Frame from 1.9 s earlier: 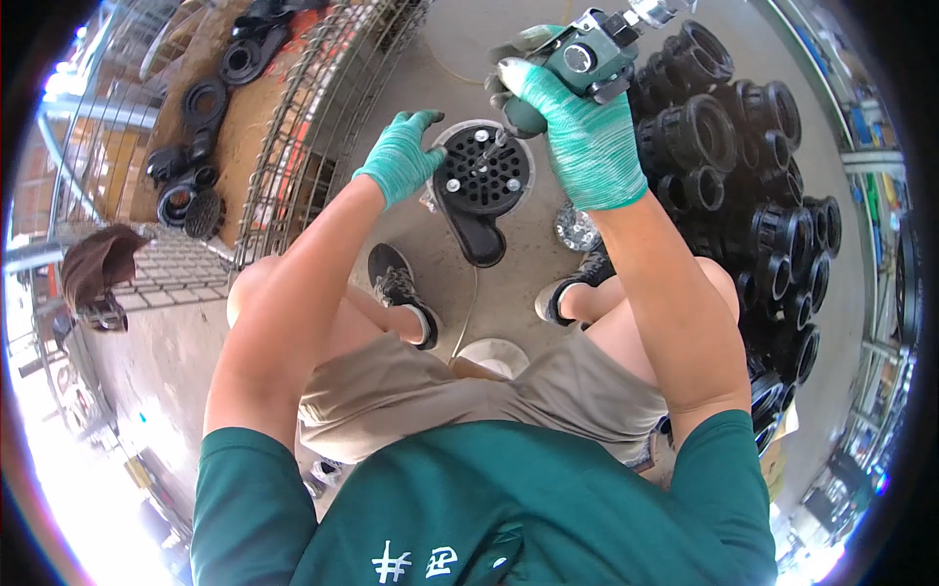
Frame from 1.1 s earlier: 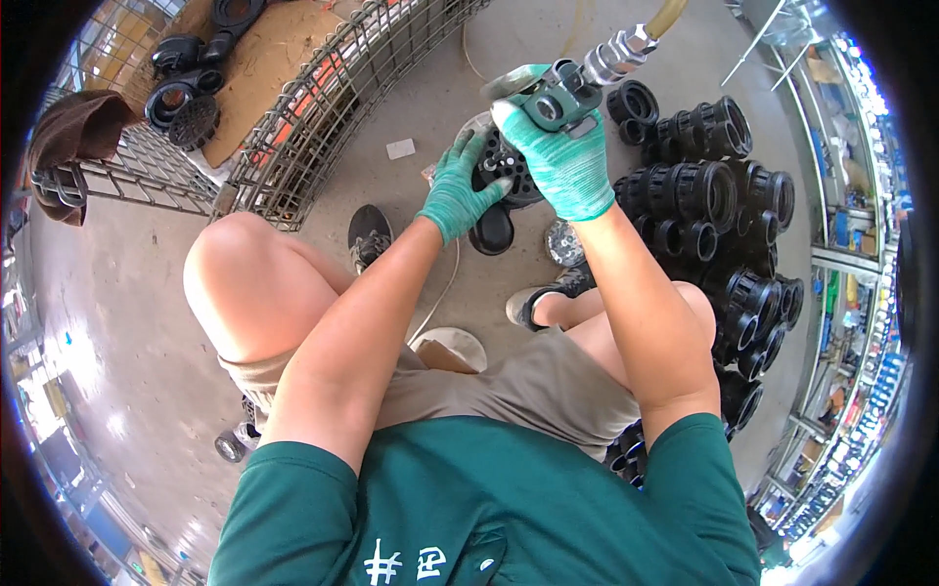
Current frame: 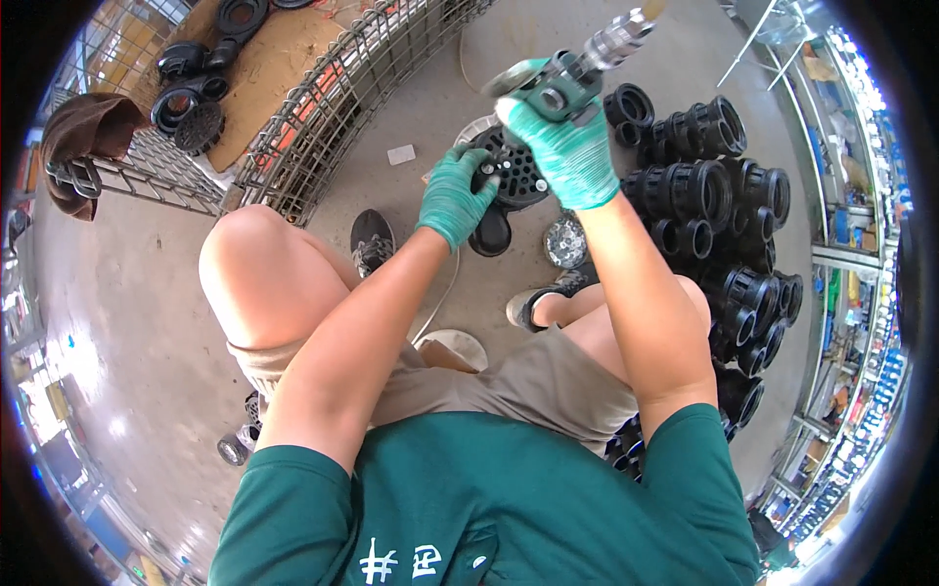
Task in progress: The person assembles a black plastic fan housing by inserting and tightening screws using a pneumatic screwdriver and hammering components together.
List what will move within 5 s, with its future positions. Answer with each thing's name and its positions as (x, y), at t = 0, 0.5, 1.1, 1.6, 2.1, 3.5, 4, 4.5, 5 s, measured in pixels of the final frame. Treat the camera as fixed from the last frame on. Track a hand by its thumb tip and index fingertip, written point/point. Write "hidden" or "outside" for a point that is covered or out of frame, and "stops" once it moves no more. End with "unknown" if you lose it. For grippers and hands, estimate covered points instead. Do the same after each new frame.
green pneumatic screwdriver: (562, 88) (684, 141) (685, 170) (692, 173) (696, 171) (615, 188) (492, 240) (486, 254) (486, 254)
black housing with bolted perforated cover: (506, 176) (523, 176) (522, 175) (521, 175) (525, 181) (542, 174) (538, 172) (513, 177) (564, 179)
left hand: (489, 178)/(484, 156) (479, 169)/(478, 160) (482, 169)/(480, 159) (482, 171)/(480, 160) (539, 190)/(539, 154) (536, 163)/(532, 121) (534, 181)/(527, 136) (517, 209)/(553, 143) (577, 171)/(551, 89)
right hand: (502, 105)/(505, 80) (585, 115)/(599, 97) (557, 146)/(563, 125) (555, 150)/(563, 130) (547, 147)/(554, 115) (538, 192)/(545, 190) (459, 275)/(471, 254) (483, 243)/(482, 240) (595, 178)/(553, 161)

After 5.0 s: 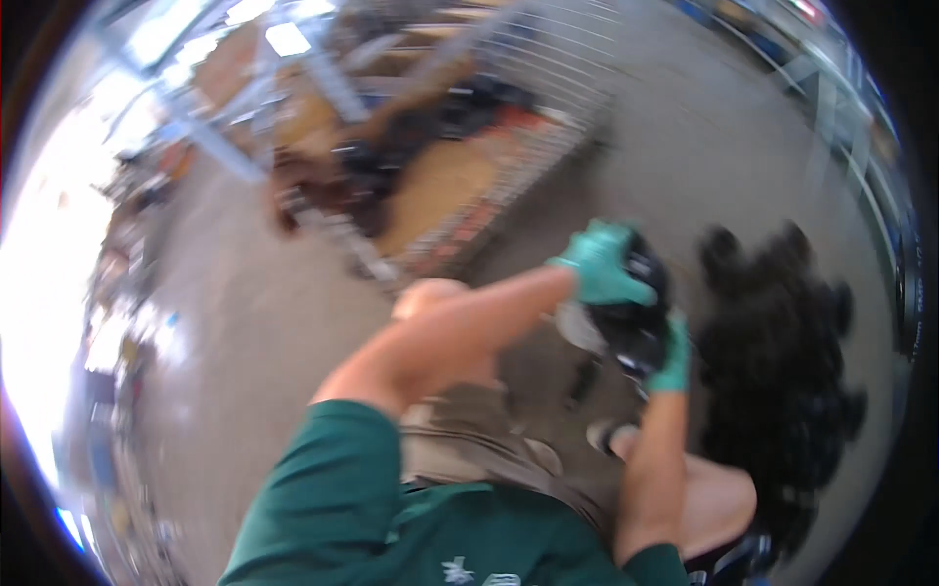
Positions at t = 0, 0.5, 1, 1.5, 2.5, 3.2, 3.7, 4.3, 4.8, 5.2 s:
black housing with bolted perforated cover: (634, 305) (668, 271) (725, 244) (726, 256) (725, 242) stops
black plastic fan housing: (357, 155) (357, 155) (357, 155) (357, 155) (357, 155) (363, 160) (368, 161) (610, 80) (664, 288) (599, 304)
left hand: (645, 299)/(633, 234) (643, 268)/(656, 218) (611, 334)/(629, 307) (621, 329)/(641, 301) (689, 241)/(695, 205) (387, 177)/(390, 158) (369, 182)/(369, 175) (589, 62)/(570, 54) (632, 324)/(619, 313) (593, 349)/(583, 347)
right hand: (667, 307)/(636, 294) (660, 275)/(666, 267) (713, 238)/(724, 234) (719, 253)/(730, 246) (664, 345)/(659, 310) (673, 334)/(673, 308) (675, 330)/(677, 302) (698, 255)/(681, 253) (692, 271)/(685, 270) (607, 296)/(627, 284)

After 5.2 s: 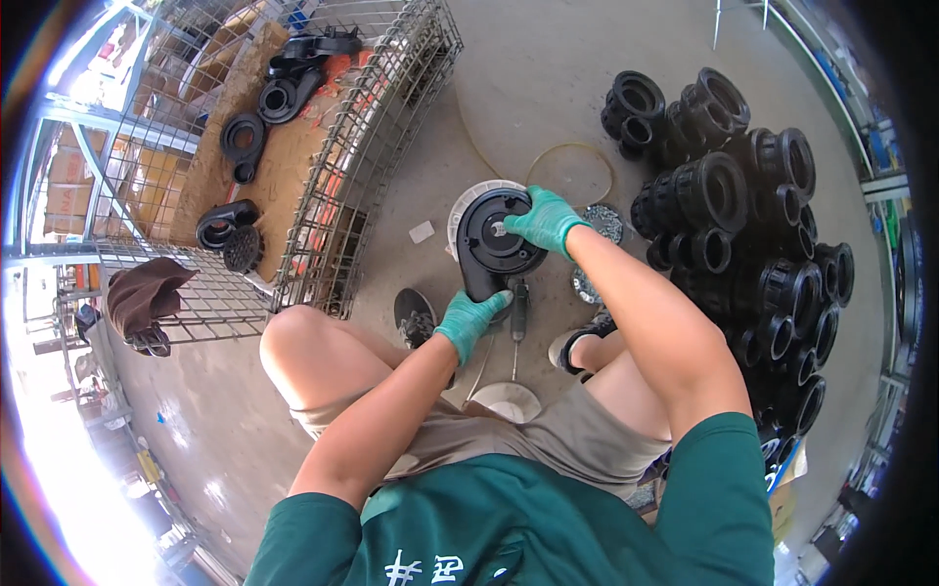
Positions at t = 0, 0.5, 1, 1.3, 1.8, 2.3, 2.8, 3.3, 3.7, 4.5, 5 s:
round black perforated cover: (244, 249) (244, 249) (244, 249) (244, 249) (244, 249) (238, 255) (240, 215) (449, 78) (608, 167) (517, 140) (503, 140)
left hand: (511, 290)/(501, 287) (522, 280)/(516, 278) (507, 275)/(498, 281) (491, 242)/(473, 239) (257, 237)/(242, 225) (255, 260)/(220, 233) (256, 232)/(231, 190) (455, 153)/(452, 3) (513, 239)/(472, 78) (498, 201)/(460, 98) (484, 188)/(449, 95)
right hand: (504, 227)/(526, 199) (526, 230)/(539, 196) (507, 230)/(526, 194) (507, 206)/(514, 165) (585, 224)/(583, 183) (604, 242)/(596, 199) (584, 241)/(582, 200) (539, 147)/(533, 108) (647, 174)/(618, 133) (618, 110)/(572, 82) (607, 111)/(567, 89)

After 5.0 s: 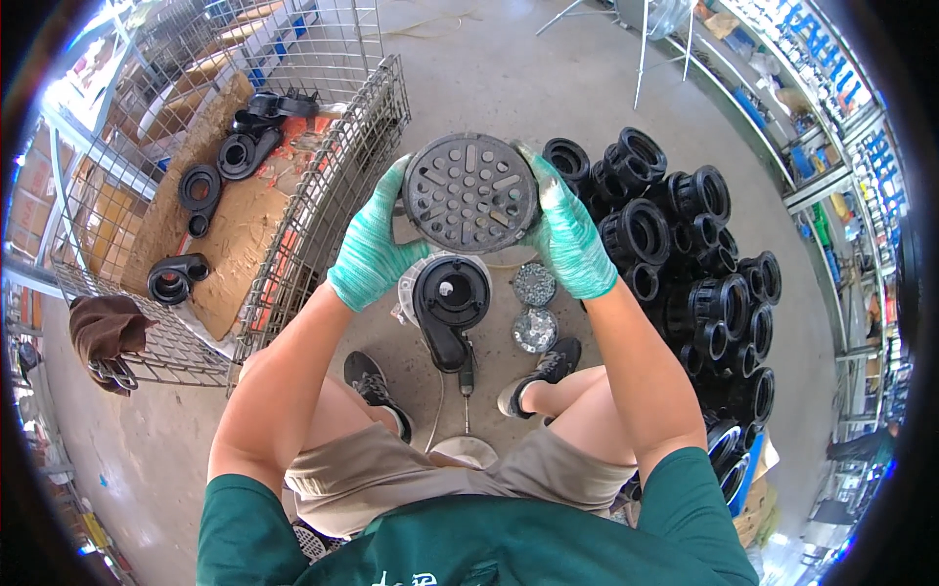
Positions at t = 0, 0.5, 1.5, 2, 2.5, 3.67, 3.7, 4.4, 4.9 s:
round black perforated cover: (469, 193) (475, 208) (456, 288) stops
left hand: (442, 241)/(417, 158) (445, 260)/(422, 171) (432, 320)/(431, 259) (438, 310)/(437, 259) (445, 321)/(440, 257) (434, 247)/(433, 185) (434, 244)/(433, 186) (436, 266)/(444, 213) (444, 266)/(452, 217)
right hand: (549, 168)/(514, 154) (531, 191)/(516, 166) (478, 288)/(488, 259) (485, 289)/(487, 265) (488, 289)/(488, 263) (551, 306)/(545, 296) (554, 309)/(548, 301) (525, 306)/(529, 292) (540, 291)/(539, 286)

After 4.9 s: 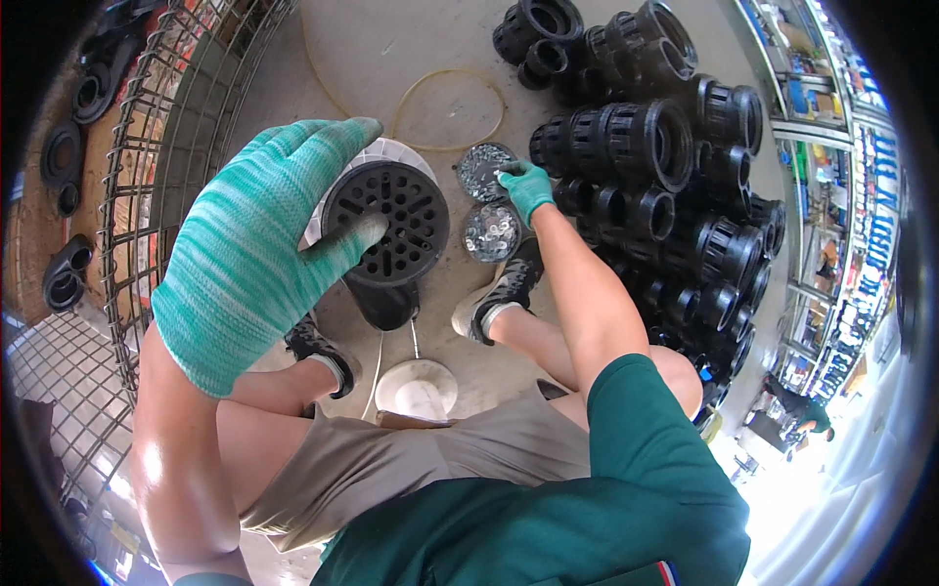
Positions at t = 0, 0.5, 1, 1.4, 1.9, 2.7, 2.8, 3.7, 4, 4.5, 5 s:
bunch of silver screws: (499, 174) (526, 165) (461, 244) (471, 220) (266, 212) (287, 210) (308, 210) (401, 276) (364, 273) (424, 230) (434, 240)
small metal washers: hidden hidden hidden hidden hidden (492, 227) (508, 229) (425, 262) (455, 235) (449, 218) (447, 233)
left hand: (362, 227)/(371, 127) (405, 201)/(406, 123) (441, 142)/(503, 196) (463, 245)/(485, 215) (236, 178)/(323, 128) (260, 141)/(321, 128) (287, 144)/(342, 122) (395, 213)/(431, 218) (367, 212)/(415, 194) (425, 262)/(432, 220) (454, 275)/(431, 229)
right hand: (498, 175)/(497, 168) (535, 163)/(537, 152) (492, 266)/(480, 222) (494, 240)/(501, 192) (504, 231)/(507, 218) (495, 232)/(495, 224) (512, 232)/(510, 226) (451, 300)/(439, 262) (467, 240)/(457, 212) (469, 210)/(460, 189) (476, 233)/(463, 198)

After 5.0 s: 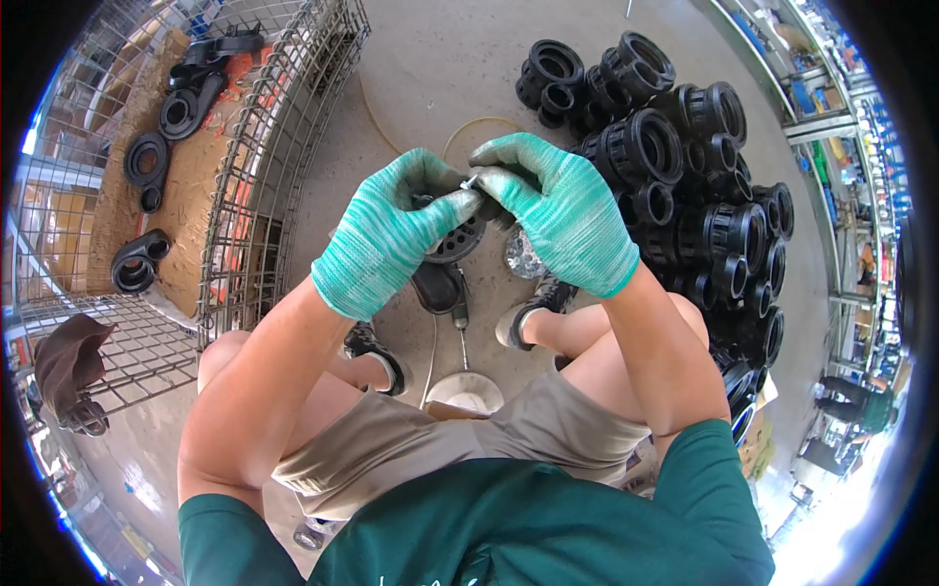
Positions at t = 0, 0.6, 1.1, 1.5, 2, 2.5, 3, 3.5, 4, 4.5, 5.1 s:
green pneumatic screwdriver: (459, 309) (459, 309) (459, 309) (459, 309) (471, 310) (543, 195) (652, 64) (621, 58) (613, 70) (601, 79) (553, 89)
bunch of silver screws: (467, 185) (436, 210) (471, 178) (371, 127) (334, 118) (399, 143) (412, 164) (412, 154) (415, 162) (414, 165) (435, 182)
small metal washers: (474, 180) (470, 203) (476, 176) (372, 125) (334, 117) (400, 143) (414, 164) (414, 153) (417, 161) hidden hidden
left hand: (478, 198)/(466, 185) (488, 219)/(478, 180) (469, 183)/(465, 181) (356, 134)/(382, 129) (318, 117)/(344, 120) (390, 142)/(399, 148) (403, 164)/(410, 171) (410, 155)/(412, 161) (417, 160)/(420, 172) (418, 178)/(415, 167) (433, 189)/(426, 176)
right hand: (490, 174)/(483, 163) (489, 200)/(470, 194) (487, 178)/(472, 167) (505, 210)/(507, 210) (461, 306)/(473, 289) (534, 193)/(535, 193) (636, 19)/(610, 14) (591, 28)/(592, 27) (592, 37)/(585, 35) (573, 45)/(577, 41) (492, 101)/(499, 81)

